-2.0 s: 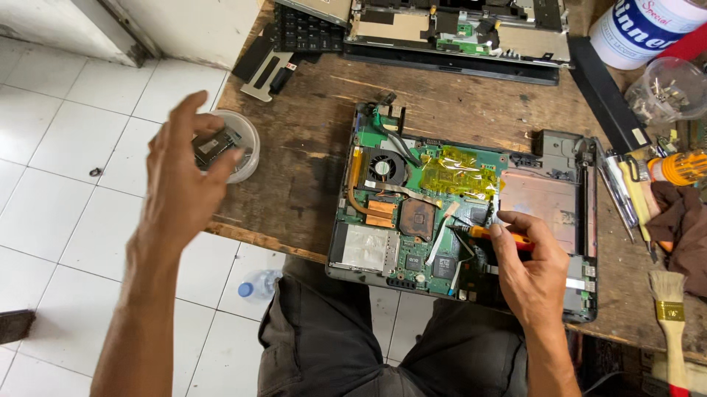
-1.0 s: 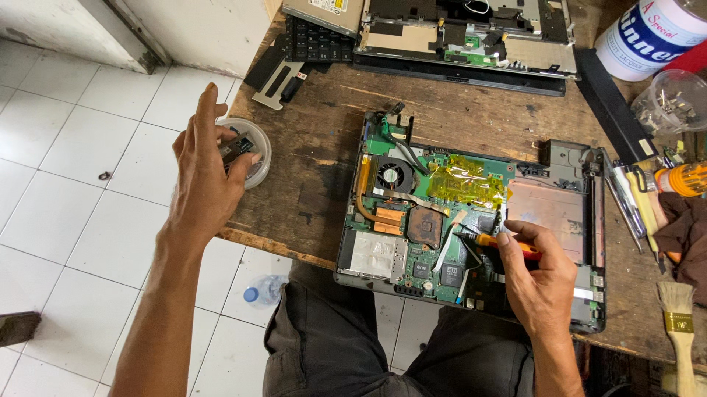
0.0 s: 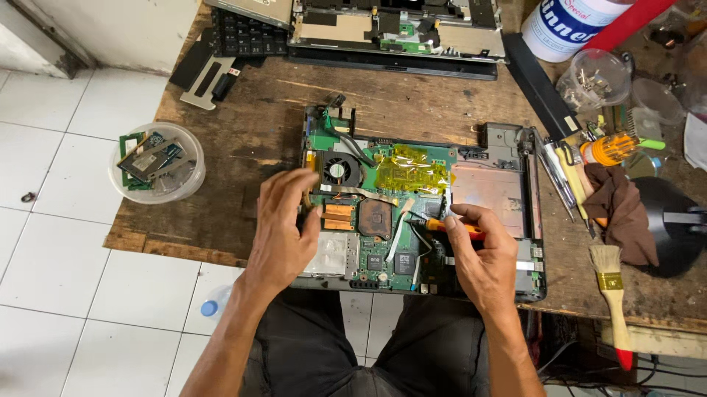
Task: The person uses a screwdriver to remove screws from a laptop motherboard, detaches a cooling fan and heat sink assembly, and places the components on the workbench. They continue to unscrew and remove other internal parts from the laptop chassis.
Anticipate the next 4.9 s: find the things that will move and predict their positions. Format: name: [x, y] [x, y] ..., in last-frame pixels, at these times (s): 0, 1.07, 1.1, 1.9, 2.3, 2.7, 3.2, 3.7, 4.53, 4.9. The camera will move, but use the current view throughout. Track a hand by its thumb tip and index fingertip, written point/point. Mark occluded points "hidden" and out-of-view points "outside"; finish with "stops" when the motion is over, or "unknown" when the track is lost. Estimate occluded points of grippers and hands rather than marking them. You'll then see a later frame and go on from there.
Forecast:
cooling fan with copper heat sink: [334, 183] [333, 183] [333, 183] [335, 176] [336, 176] [335, 182] [353, 183] [323, 179] [338, 159] [339, 157]
left hand: [318, 211]/[320, 179] [353, 233]/[355, 200] [350, 231]/[355, 198] [343, 231]/[357, 221] [341, 231]/[359, 211] [346, 241]/[363, 226] [361, 244]/[376, 241] [329, 235]/[343, 211] [350, 193]/[345, 200] [344, 185]/[348, 193]

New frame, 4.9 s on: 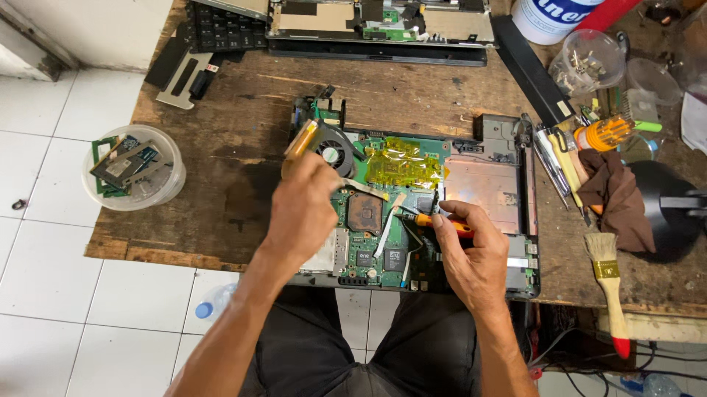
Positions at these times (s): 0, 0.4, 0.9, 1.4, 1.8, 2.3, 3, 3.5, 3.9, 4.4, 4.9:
cooling fan with copper heat sink: [324, 154] [321, 162] [319, 169] [312, 168] [289, 154] [225, 120] [238, 127] stops
left hand: [330, 183]/[335, 191] [298, 157]/[304, 152] [303, 168]/[284, 155] [286, 166]/[284, 147] [255, 155]/[259, 143] [205, 120]/[189, 113] [260, 159]/[194, 134] [338, 195]/[341, 178] [346, 192]/[337, 190] [333, 164]/[331, 155] [381, 167]/[372, 142]

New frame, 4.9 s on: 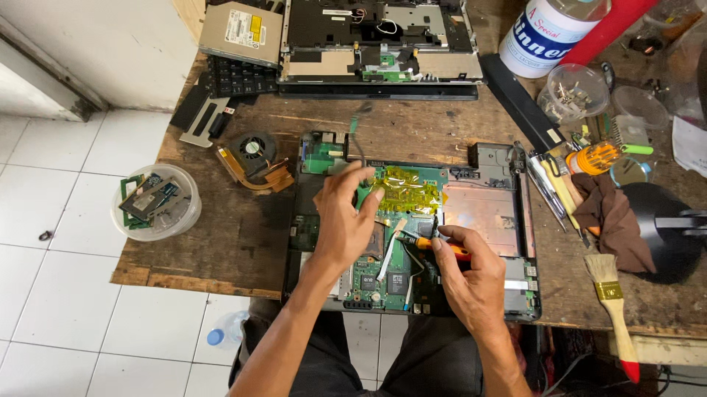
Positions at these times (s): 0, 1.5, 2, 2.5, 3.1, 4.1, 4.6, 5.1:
red and yellow screwdriver: [431, 245] [536, 277] [513, 245] [504, 241] stops
open laptop chassis with green motherboard: [413, 226] [408, 226] [408, 215] [407, 216] [402, 212] stops
left hand: [381, 194]/[373, 171] [300, 234]/[290, 208] [307, 230]/[315, 215] [308, 230]/[312, 213] [304, 229]/[314, 223] [304, 230]/[313, 218] [308, 231]/[313, 215] [318, 228]/[321, 211]
right hand: [437, 244]/[440, 232] [562, 278]/[555, 278] [529, 245]/[537, 237] [517, 243]/[522, 235] [512, 239]/[520, 233] [512, 241]/[521, 235] [512, 241]/[519, 234] [511, 244]/[513, 237]

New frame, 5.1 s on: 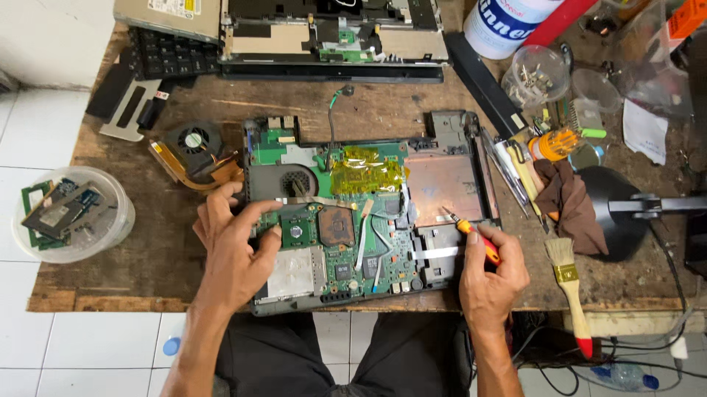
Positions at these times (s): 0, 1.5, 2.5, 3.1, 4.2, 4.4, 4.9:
red and yellow screwdriver: [471, 232] [471, 226] [560, 246] [535, 243] [516, 258] [514, 257] [520, 247]
left hand: [276, 227]/[279, 208] [270, 221]/[272, 214] [273, 216]/[264, 214] [284, 214]/[266, 199] [434, 264]/[436, 211] [445, 293]/[441, 214] [443, 284]/[442, 217]
right hand: [478, 235]/[480, 228] [479, 230]/[480, 226] [588, 251]/[578, 249] [537, 250]/[547, 250] [508, 251]/[510, 235] [505, 251]/[510, 234] [519, 253]/[533, 233]

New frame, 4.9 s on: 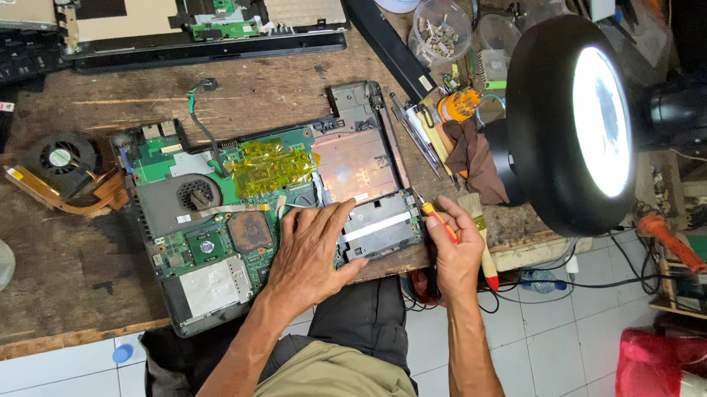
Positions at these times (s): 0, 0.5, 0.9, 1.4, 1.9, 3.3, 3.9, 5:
red and yellow screwdriver: [432, 214] [431, 217] [428, 216] [428, 215] [426, 215] [439, 208] [444, 210] [398, 201]
open laptop chassis with green motherboard: [273, 207] [273, 207] [273, 207] [273, 207] [273, 207] [284, 211] [256, 153] [221, 36]
left hand: [362, 263]/[353, 201] [362, 260]/[353, 203] [353, 273]/[350, 204] [342, 267]/[330, 202] [346, 261]/[333, 200] [325, 279]/[337, 257] [316, 176]/[306, 215] [276, 30]/[299, 41]
right hand: [431, 220]/[443, 198] [424, 220]/[433, 199] [421, 219]/[428, 199] [421, 220]/[428, 200] [420, 220]/[425, 200] [441, 211]/[440, 198] [437, 224]/[446, 199] [394, 218]/[395, 190]

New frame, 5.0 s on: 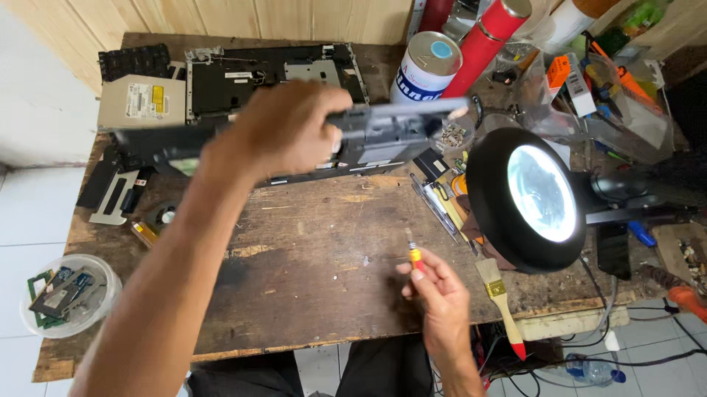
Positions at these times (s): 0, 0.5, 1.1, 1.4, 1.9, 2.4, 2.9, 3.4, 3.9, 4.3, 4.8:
red and yellow screwdriver: [416, 259] [475, 267] [448, 262] [443, 262] [444, 262] [445, 262] [445, 261] [447, 260] [447, 260] [448, 257] [421, 263]
open laptop chassis with green motherboard: [293, 141] [322, 255] [316, 258] stops
left hand: [327, 138]/[341, 143] [357, 310]/[366, 289] [349, 329]/[359, 302] [358, 308]/[352, 280] [364, 301]/[357, 276] [279, 305]/[278, 284] [249, 284]/[243, 258] [230, 276]/[237, 267] [213, 311]/[201, 285] [220, 311]/[217, 278] [238, 293]/[237, 277]
right hand: [413, 273]/[414, 250] [469, 277]/[476, 264] [444, 270]/[451, 252] [439, 268]/[445, 253] [441, 268]/[447, 251] [443, 271]/[448, 254] [443, 270]/[448, 253] [445, 267]/[448, 252] [446, 268]/[450, 253] [445, 267]/[454, 248] [423, 266]/[427, 257]

